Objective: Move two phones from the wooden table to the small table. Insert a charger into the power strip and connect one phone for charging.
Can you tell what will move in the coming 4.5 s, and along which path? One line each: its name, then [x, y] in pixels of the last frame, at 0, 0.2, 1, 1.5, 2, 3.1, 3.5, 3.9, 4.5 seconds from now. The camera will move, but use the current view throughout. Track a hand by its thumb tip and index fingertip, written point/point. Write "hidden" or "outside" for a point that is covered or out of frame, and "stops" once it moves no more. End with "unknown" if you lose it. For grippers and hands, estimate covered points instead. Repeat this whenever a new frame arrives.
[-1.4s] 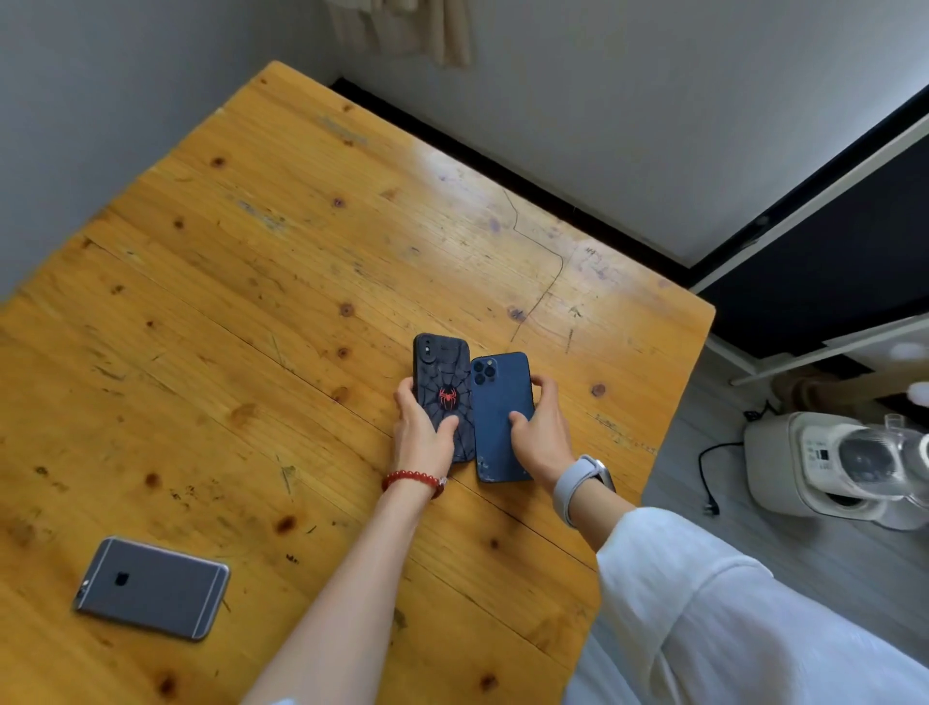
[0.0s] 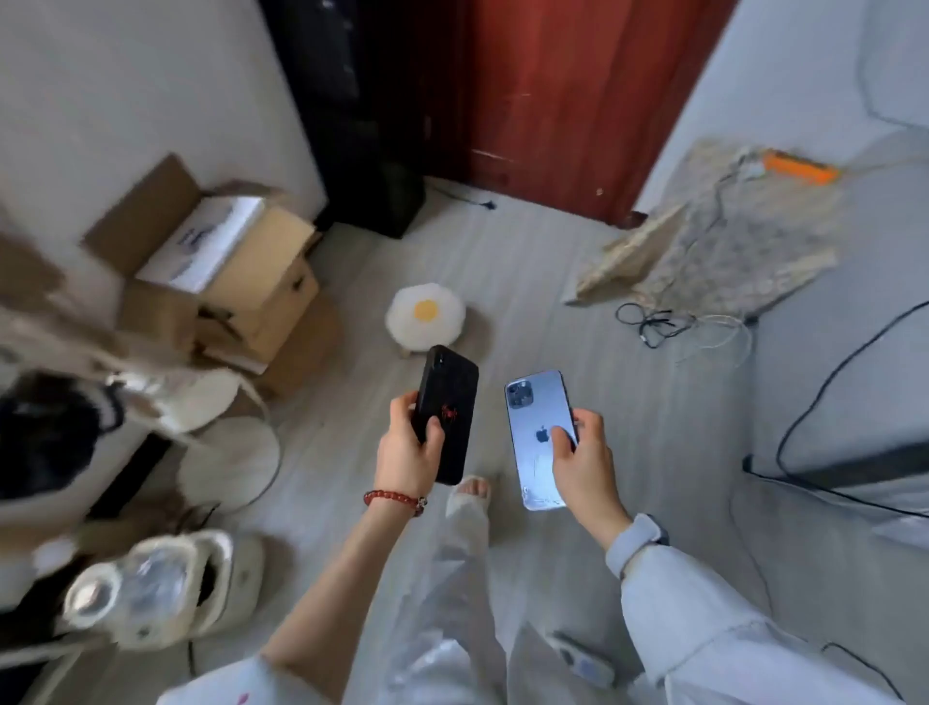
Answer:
black phone with red spider case: [446, 413] [519, 285] [807, 159] [770, 184] [783, 193] stops
blue phone: [541, 439] [593, 321] [855, 188] [814, 197] [822, 209] stops
white charger with white cable: [750, 169] [750, 169] [750, 169] [750, 169] [750, 169] [763, 170] [803, 181] [810, 182] [803, 186]
left hand: [431, 417]/[419, 396] [505, 290]/[496, 273] [793, 158]/[782, 156] [759, 186]/[753, 185] [781, 201]/[762, 194] [788, 148]/[790, 148] [790, 155]/[788, 158] [782, 153]/[779, 157] [768, 140]/[764, 144]
right hand: [558, 429]/[563, 419] [610, 315]/[614, 309] [877, 182]/[876, 186] [827, 195]/[828, 198] [839, 208]/[838, 208] [790, 161]/[778, 155] [835, 141]/[828, 143] [845, 144]/[835, 147] [824, 153]/[823, 149]

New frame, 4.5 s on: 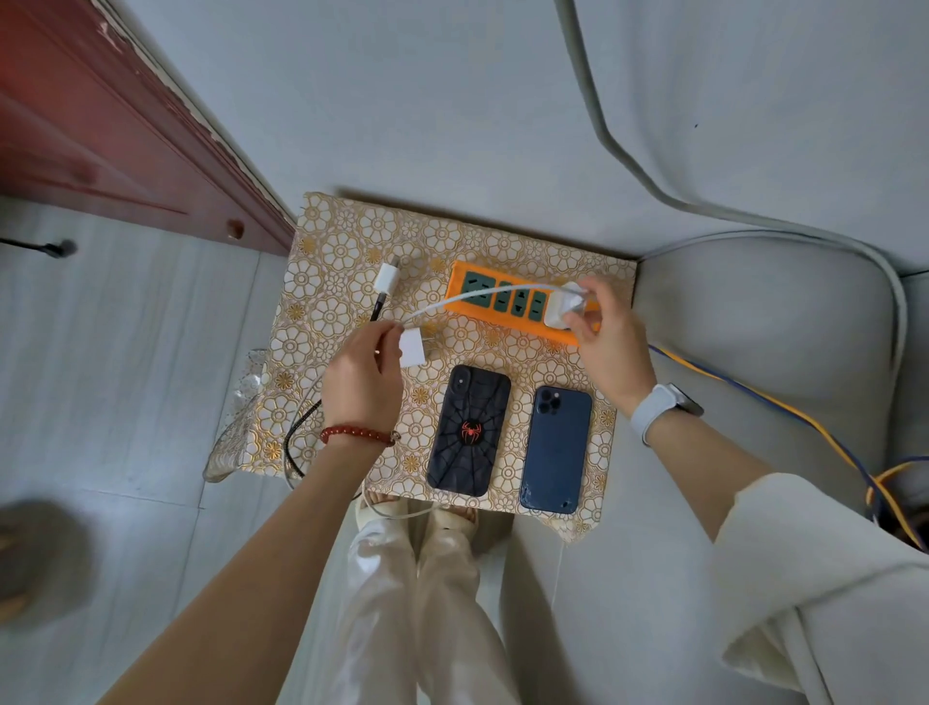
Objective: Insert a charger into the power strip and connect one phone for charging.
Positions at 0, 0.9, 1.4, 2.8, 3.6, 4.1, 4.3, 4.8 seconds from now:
white charger with white cable: [565, 307] [568, 316] [566, 337] [567, 331] [571, 336] [571, 324] [570, 316] [566, 310]
left hand: [390, 326]/[396, 322] [403, 436]/[413, 441] [449, 602]/[477, 566] [266, 541]/[291, 532] [426, 615]/[442, 646] [353, 644]/[353, 674] [397, 594]/[407, 583] [583, 474]/[527, 412]
right hand: [568, 310]/[574, 284] [464, 533]/[446, 462] [520, 463]/[500, 456] [544, 543]/[557, 561] [510, 562]/[465, 578] [652, 525]/[639, 517] [643, 531]/[627, 521] [643, 521]/[622, 501]

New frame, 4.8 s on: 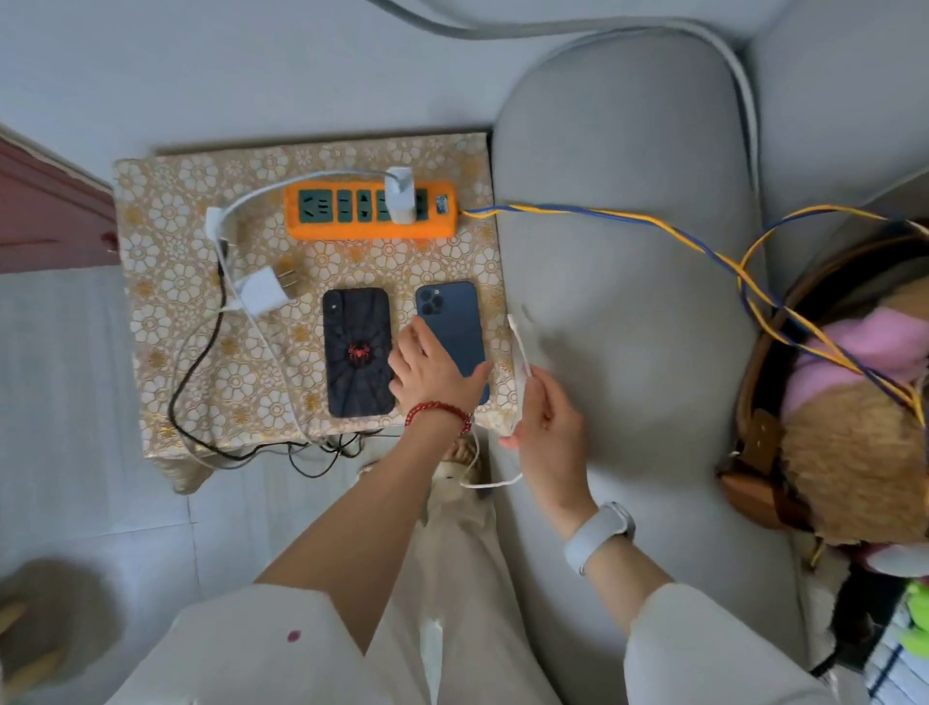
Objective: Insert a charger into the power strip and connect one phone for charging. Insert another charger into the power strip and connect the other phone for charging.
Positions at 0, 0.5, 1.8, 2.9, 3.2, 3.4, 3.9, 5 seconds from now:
blue phone: [451, 340] [441, 339] [406, 350] [475, 345] stops
white charger with white cable: [263, 291] [263, 291] [263, 291] [263, 291] [263, 291] [263, 291] [191, 309] [342, 150]
left hand: [486, 362]/[414, 319] [471, 373]/[413, 306] [444, 346]/[398, 348] [429, 352]/[426, 322] [230, 341]/[222, 310] [226, 327]/[216, 292] [153, 319]/[171, 320] [259, 265]/[264, 270]
right hand: [530, 380]/[512, 370] [530, 374]/[521, 362] [453, 411]/[465, 426] [511, 388]/[504, 356] [362, 363]/[356, 330] [332, 369]/[335, 330] [183, 192]/[226, 207] [353, 176]/[333, 131]

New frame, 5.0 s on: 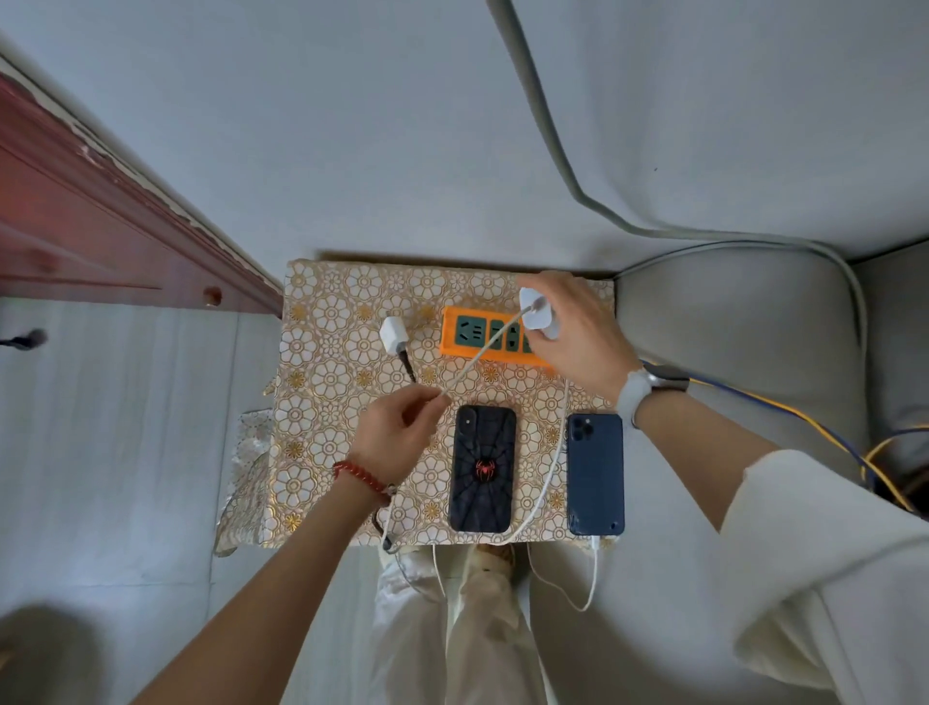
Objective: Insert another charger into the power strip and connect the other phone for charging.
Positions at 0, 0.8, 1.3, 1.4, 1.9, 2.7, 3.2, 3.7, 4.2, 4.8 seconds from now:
white charger with white cable: [537, 310] [517, 331] [517, 340] [517, 345] [526, 354] [540, 362] [551, 372] [532, 352] [523, 339] [519, 331]
left hand: [446, 397]/[452, 403] [404, 367]/[412, 368] [404, 464]/[405, 466] [406, 452]/[411, 457] [393, 460]/[413, 452] [365, 486]/[378, 461] [454, 545]/[476, 551] [397, 559]/[404, 554] [378, 572]/[355, 538] [518, 465]/[453, 432]
right hand: [532, 326]/[522, 287] [506, 352]/[517, 307] [481, 508]/[468, 462] [427, 583]/[415, 526] [452, 515]/[445, 539] [535, 578]/[517, 583] [523, 625]/[485, 586] [558, 567]/[546, 563] [497, 479]/[494, 457] [590, 483]/[572, 480]

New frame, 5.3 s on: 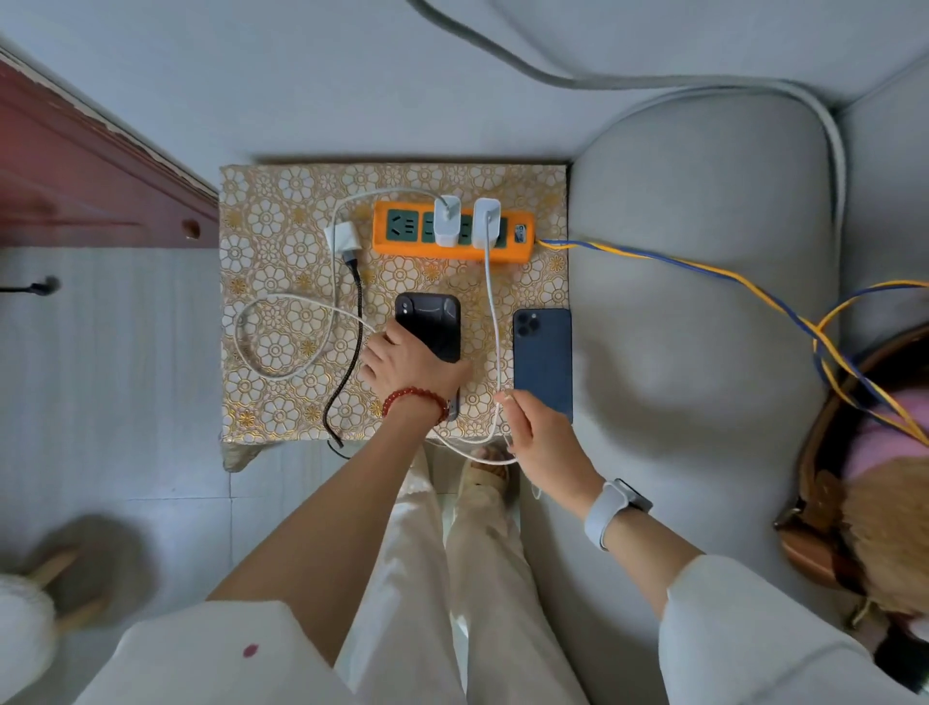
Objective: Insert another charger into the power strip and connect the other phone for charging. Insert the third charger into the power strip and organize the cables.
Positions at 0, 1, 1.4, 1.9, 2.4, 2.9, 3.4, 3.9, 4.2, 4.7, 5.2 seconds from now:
black phone with red spider case: [428, 353] [338, 360] [357, 366] [422, 368] [468, 366] [483, 367] [472, 371] stops
white charger with white cable: [447, 219] [428, 224] [432, 220] [446, 224] stops
white charger with black cable: [343, 238] [343, 238] [343, 238] [343, 238] [343, 238] [343, 238] [343, 238] [344, 239] [311, 234] [316, 267] [411, 144]
left hand: [464, 364]/[391, 327] [355, 325]/[332, 349] [390, 339]/[324, 358] [460, 369]/[388, 331] [504, 372]/[435, 334] [501, 369]/[450, 344] [331, 353]/[312, 330] [355, 242]/[332, 246] [332, 245]/[302, 233] [325, 297]/[303, 259] [324, 331]/[331, 327]
right hand: [506, 397]/[492, 394] [402, 427]/[427, 477] [399, 441]/[415, 475] [502, 384]/[495, 386] [568, 367]/[557, 364] [558, 372]/[549, 373] [468, 337]/[456, 310] [409, 295]/[392, 270] [406, 291]/[393, 268] [307, 233]/[336, 230] [417, 154]/[414, 155]

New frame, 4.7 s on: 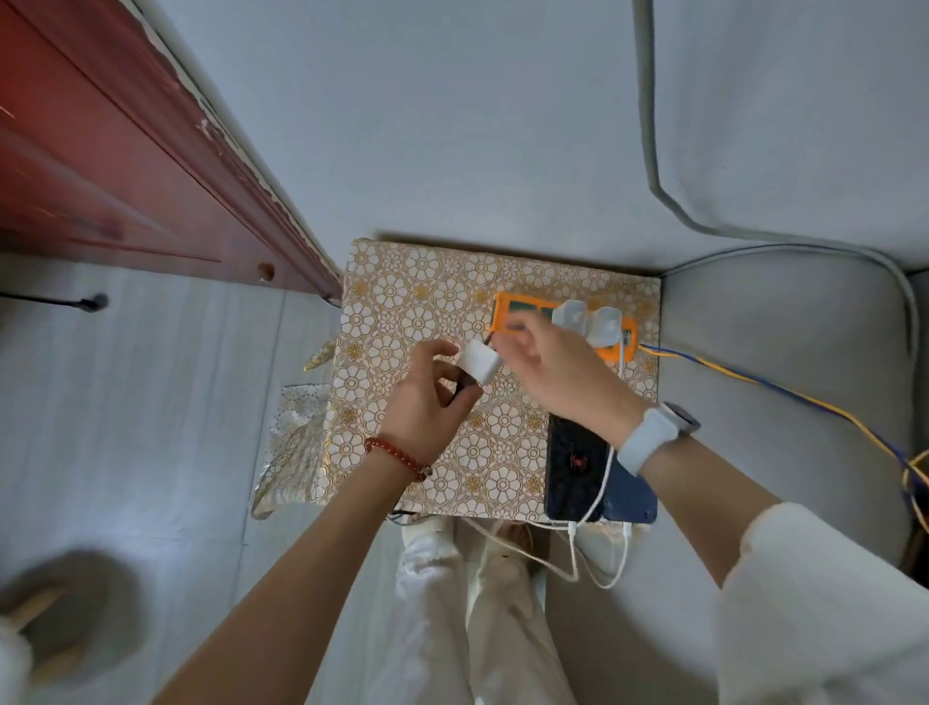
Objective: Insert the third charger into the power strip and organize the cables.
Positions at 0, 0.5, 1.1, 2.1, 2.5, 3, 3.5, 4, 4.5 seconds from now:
white charger with black cable: [479, 360] [574, 264] [537, 311] stops
left hand: [476, 386]/[457, 347] [455, 412]/[457, 407] [483, 375]/[485, 370] [466, 371]/[468, 368] stops
right hand: [491, 335]/[497, 328] [574, 270]/[564, 268] [539, 295]/[541, 304] [536, 298]/[543, 306] [537, 297]/[546, 308] [529, 293]/[541, 316] [530, 316]/[549, 303] [525, 322]/[544, 308] [581, 314]/[557, 280]

